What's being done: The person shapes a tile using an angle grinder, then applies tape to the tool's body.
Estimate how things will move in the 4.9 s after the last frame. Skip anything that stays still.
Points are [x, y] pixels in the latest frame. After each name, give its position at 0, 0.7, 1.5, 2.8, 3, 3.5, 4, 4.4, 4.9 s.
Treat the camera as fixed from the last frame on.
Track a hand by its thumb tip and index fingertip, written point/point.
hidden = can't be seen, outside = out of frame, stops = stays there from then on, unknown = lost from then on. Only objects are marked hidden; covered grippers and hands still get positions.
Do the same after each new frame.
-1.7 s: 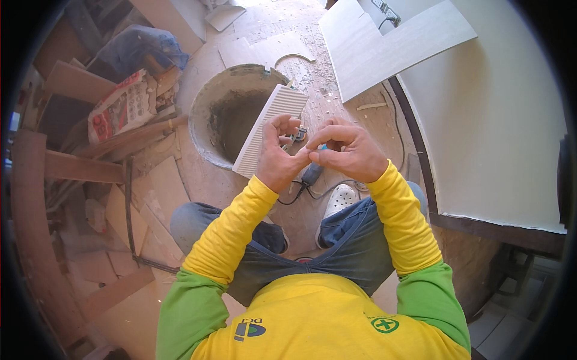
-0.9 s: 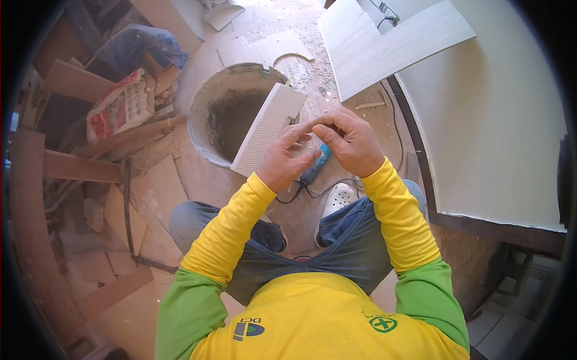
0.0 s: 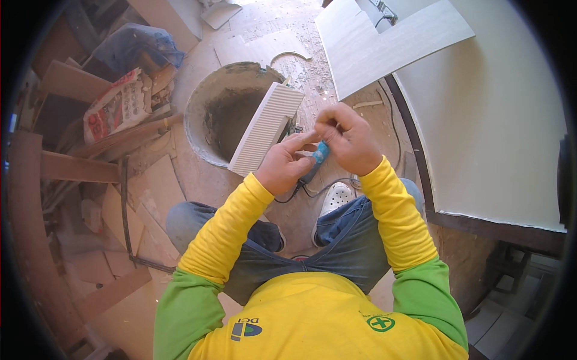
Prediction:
roll of masking tape: hidden hidden hidden hidden hidden [374, 219] [388, 212] [447, 181] [385, 193]
left hand: [311, 158]/[319, 134] [292, 130]/[304, 144] [316, 149]/[289, 103] [308, 139]/[286, 102] [279, 139]/[289, 142] [272, 120]/[281, 120] [326, 160]/[312, 116] [342, 164]/[335, 122] [356, 187]/[361, 164]
right hand: [318, 125]/[319, 123] [325, 111]/[326, 112] [323, 112]/[323, 111] [317, 151]/[305, 132] [370, 104]/[371, 79] [401, 212]/[401, 211] [381, 212]/[382, 212] [438, 194]/[442, 186] [378, 206]/[383, 184]

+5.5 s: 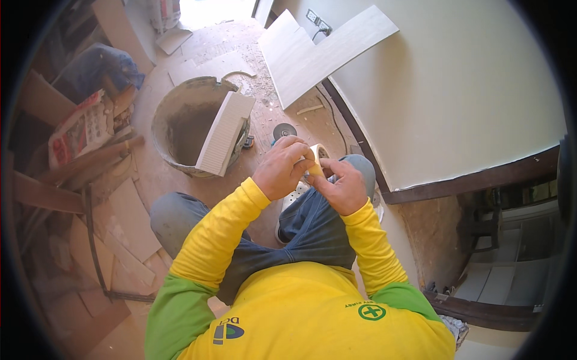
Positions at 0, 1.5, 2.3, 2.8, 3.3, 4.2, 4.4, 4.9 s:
roll of masking tape: [316, 162] [299, 202] [300, 204] [300, 205] [301, 203] [302, 201] [295, 196] [314, 150]
left hand: [309, 161]/[309, 155] [299, 152]/[295, 123] [295, 154]/[311, 142] [288, 154]/[307, 153] [294, 157]/[302, 147] [306, 164]/[306, 144] [308, 172]/[282, 125] [314, 180]/[275, 135]
right hand: [311, 177]/[316, 161] [307, 161]/[302, 172] [307, 161]/[300, 173] [305, 162]/[300, 174] [298, 164]/[298, 172] [300, 180]/[290, 168] [314, 173]/[301, 162] [327, 138]/[328, 124]

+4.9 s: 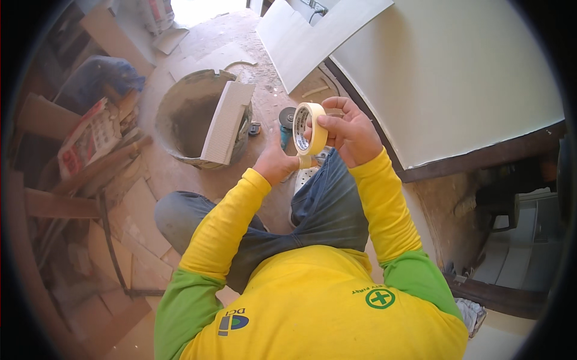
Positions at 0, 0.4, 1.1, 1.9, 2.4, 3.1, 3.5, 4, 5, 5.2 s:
roll of masking tape: [310, 129] [301, 164] [301, 162] [294, 160] [282, 119] [247, 149] [241, 144] [324, 107] hidden hidden
left hand: [318, 161]/[276, 119] [291, 134]/[260, 110] [292, 135]/[296, 118] [272, 134]/[278, 131] [253, 126]/[253, 120] [224, 111]/[229, 109] [222, 111]/[222, 108] [178, 96]/[180, 76] [212, 116]/[210, 111] [201, 108]/[200, 106]
right hand: [323, 115]/[325, 102] [312, 162]/[308, 150] [296, 142]/[286, 139] [275, 146]/[269, 137] [253, 132]/[251, 127] [232, 115]/[226, 127] [226, 114]/[222, 120] [323, 100]/[320, 89] [355, 134]/[362, 132] [334, 84]/[338, 81]

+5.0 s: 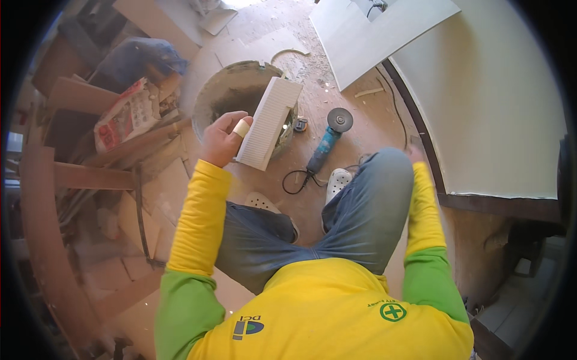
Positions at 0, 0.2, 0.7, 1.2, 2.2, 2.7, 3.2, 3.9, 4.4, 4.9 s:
teal angle grinder: [327, 142] [327, 142] [338, 138] [338, 117] [363, 82] [364, 84] [369, 87] [357, 78] [349, 75] [406, 87]
narrow notched beige tile: [269, 123] [269, 123] [269, 123] [276, 123] [268, 109] [269, 104] [283, 118] [290, 117] stops
left hand: [252, 117]/[251, 110] [239, 107]/[239, 102] [242, 115]/[236, 108] [266, 138]/[255, 125] [256, 135]/[254, 126] [255, 132]/[255, 120] [277, 155]/[274, 140] [252, 127]/[235, 115] [351, 142]/[331, 115] [361, 140]/[380, 135]
right hand: [406, 147]/[414, 144] [391, 94]/[396, 89] [317, 149]/[340, 151] [331, 117]/[328, 119] [364, 98]/[359, 98] [365, 94]/[359, 94] [367, 92]/[359, 90] [347, 103]/[346, 95] [334, 101]/[337, 88] [407, 89]/[377, 75]

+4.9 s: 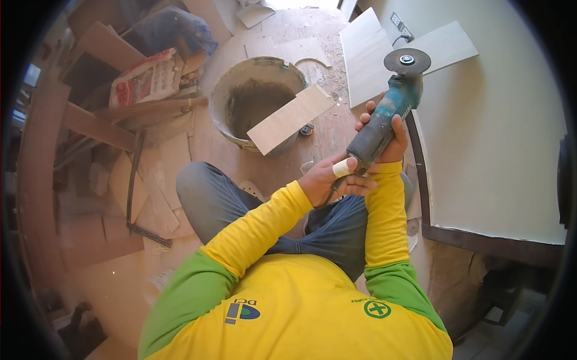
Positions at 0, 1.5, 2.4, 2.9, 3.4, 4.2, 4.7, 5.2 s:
teal angle grinder: [389, 110] [369, 112] [371, 112] [372, 110] [369, 111] [368, 104] [368, 113] [367, 111]
narrow notched beige tile: [290, 119] [290, 119] [280, 102] [270, 127] [275, 131] [279, 126] [270, 108] [263, 102]
left hand: [343, 151]/[364, 151] [346, 165]/[340, 146] [281, 107]/[281, 104] [280, 127]/[280, 125] [290, 134]/[295, 138] [275, 117]/[260, 102] [268, 108]/[276, 118] [255, 96]/[264, 109]
right hand: [398, 114]/[374, 97] [363, 112]/[354, 110] [365, 112]/[357, 112] [366, 110]/[358, 109] [361, 111]/[353, 111] [360, 109]/[352, 105] [364, 110]/[354, 109] [361, 111]/[353, 110]

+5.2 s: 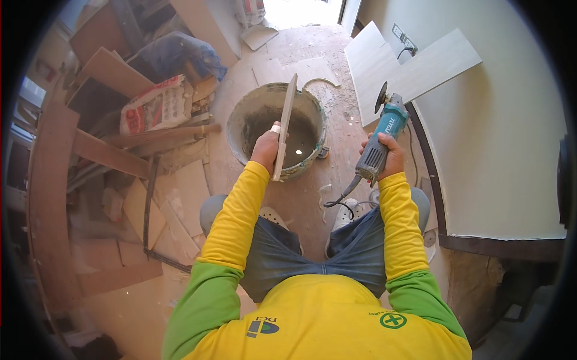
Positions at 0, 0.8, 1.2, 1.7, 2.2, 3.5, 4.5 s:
narrow notched beige tile: [285, 127] [297, 133] [302, 136] [309, 138] stops
left hand: [278, 121]/[287, 133] [286, 123]/[282, 133] [296, 123]/[289, 127] [300, 126]/[291, 113] [363, 182]/[361, 166] [369, 188]/[362, 172] [384, 217]/[374, 170]
right hand: [381, 132]/[372, 132] [381, 132]/[374, 134] [379, 132]/[372, 134] [378, 133]/[369, 133] [375, 134]/[370, 137] [371, 132]/[368, 137] [406, 131]/[381, 118]

